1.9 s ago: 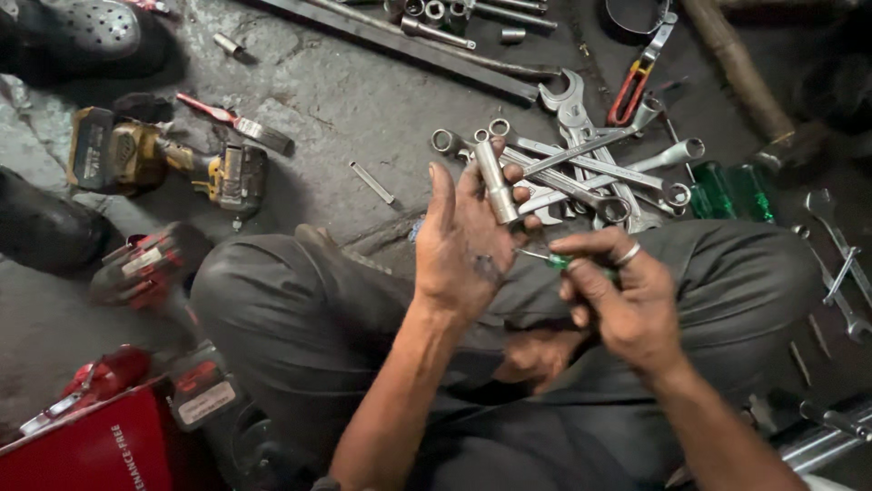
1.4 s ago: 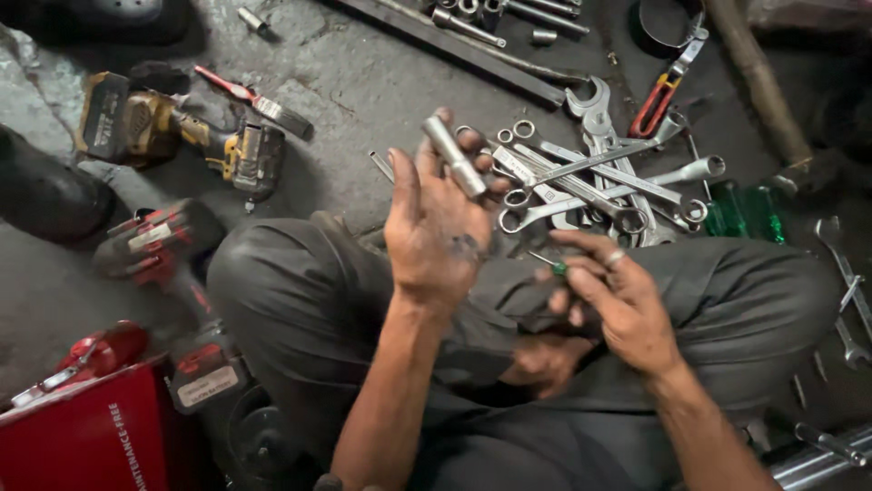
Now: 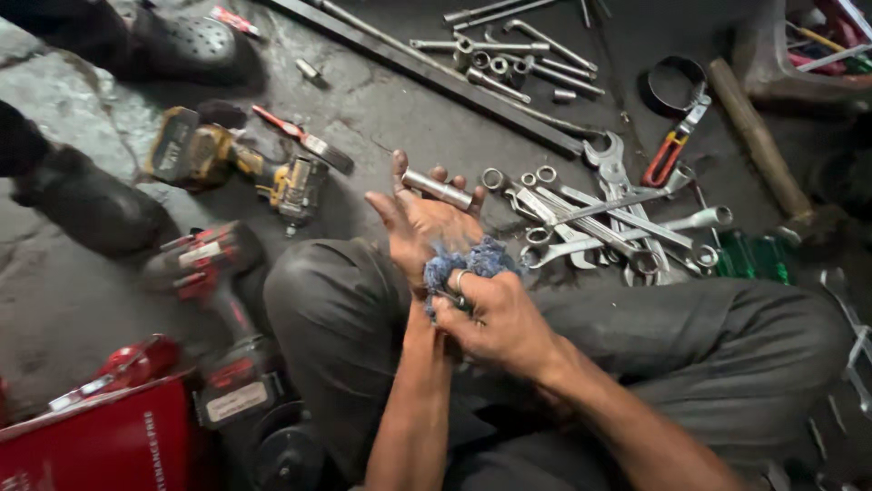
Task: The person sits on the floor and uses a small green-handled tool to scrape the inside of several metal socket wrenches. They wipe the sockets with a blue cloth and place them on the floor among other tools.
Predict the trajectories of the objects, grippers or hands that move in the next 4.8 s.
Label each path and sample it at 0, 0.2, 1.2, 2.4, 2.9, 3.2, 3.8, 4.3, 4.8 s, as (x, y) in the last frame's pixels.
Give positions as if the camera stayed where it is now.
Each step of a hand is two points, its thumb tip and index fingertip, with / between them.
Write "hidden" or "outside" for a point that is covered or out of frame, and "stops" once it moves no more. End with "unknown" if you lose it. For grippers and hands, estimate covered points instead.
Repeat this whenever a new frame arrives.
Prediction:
small green-handled screwdriver: (461, 306) (499, 210) hidden (630, 281) (614, 283) (619, 285) (622, 281) (642, 283) (616, 280)
long chrome socket: (437, 190) (438, 181) hidden (555, 245) (559, 250) (572, 260) (551, 250) (541, 222) (542, 222)
blue cloth: (466, 266) (470, 216) (512, 197) (548, 262) (552, 268) (562, 276) (547, 266) (514, 238) (534, 256)
left hand: (369, 199)/(401, 153) (375, 202)/(406, 149) (527, 190)/(503, 165) (551, 244)/(566, 217) (555, 243)/(561, 223) (560, 253)/(568, 241) (545, 249)/(560, 230) (490, 189)/(508, 159) (534, 218)/(527, 180)
right hand: (446, 309)/(459, 308) (469, 222)/(473, 220) (522, 260)/(528, 252) (601, 282)/(614, 256) (598, 286)/(613, 267) (590, 287)/(601, 271) (635, 279)/(621, 283) (608, 273)/(615, 259) (576, 266)/(582, 257)

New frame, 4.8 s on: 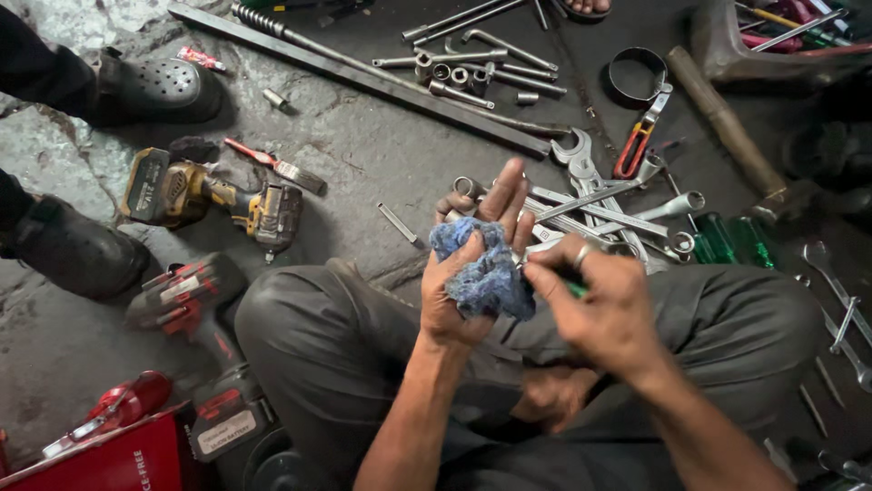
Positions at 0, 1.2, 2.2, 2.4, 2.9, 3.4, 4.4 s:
small green-handled screwdriver: (570, 284) (589, 289) (568, 324) (505, 331) hidden hidden (629, 286)
long chrome socket: (485, 237) (496, 244) (477, 233) hidden hidden hidden (587, 266)
blue cloth: (481, 270) (501, 294) (464, 266) (456, 256) (535, 303) (536, 309) (536, 319)
left hand: (475, 234)/(466, 199) (504, 283)/(472, 209) (447, 235)/(438, 215) (447, 223)/(447, 217) (537, 292)/(524, 261) (495, 281)/(478, 207) (570, 292)/(566, 275)
right hand: (530, 274)/(535, 265) (546, 276)/(554, 269) (542, 317)/(549, 303) (505, 334)/(501, 325) (603, 282)/(606, 268) (529, 236)/(526, 222) (617, 259)/(602, 253)

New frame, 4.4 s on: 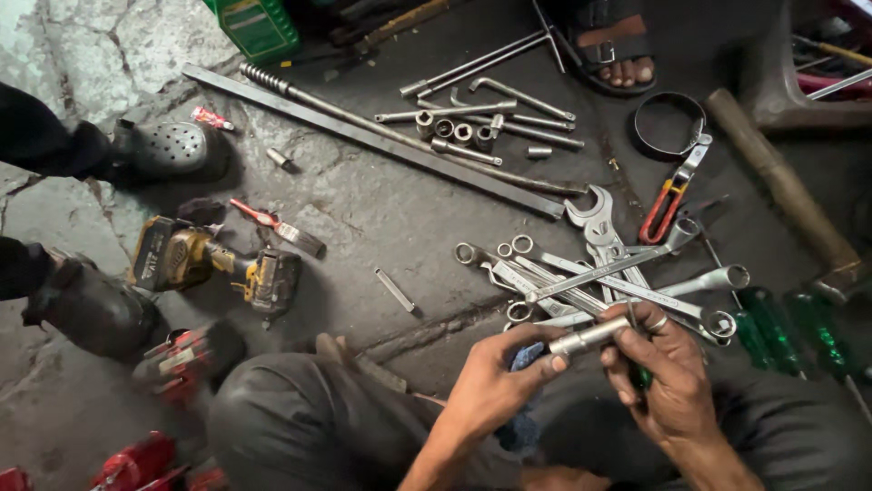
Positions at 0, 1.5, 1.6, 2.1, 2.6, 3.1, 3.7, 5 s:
small green-handled screwdriver: (639, 366) hidden hidden hidden (593, 358) (578, 348) (564, 340) (507, 431)
long chrome socket: (589, 336) (515, 167) stops
blue cloth: (520, 396) (510, 342) (478, 364) (468, 391) (297, 347) (293, 218) (312, 240) (434, 427)
short metal socket: (279, 158) (279, 158) (279, 158) (279, 158) (279, 158) (284, 172) (329, 203) (471, 414)
left hand: (562, 369)/(562, 345) (437, 325)/(523, 289) (439, 359)/(528, 330) (437, 386)/(479, 368) (286, 311)/(279, 304) (274, 158)/(262, 171) (337, 224)/(321, 190) (485, 443)/(476, 402)
right hand: (627, 331)/(609, 319) (502, 384)/(502, 376) (484, 373)/(482, 364) (483, 359)/(482, 347) (592, 322)/(573, 311) (597, 346)/(582, 332) (561, 358)/(553, 318) (541, 460)/(503, 431)

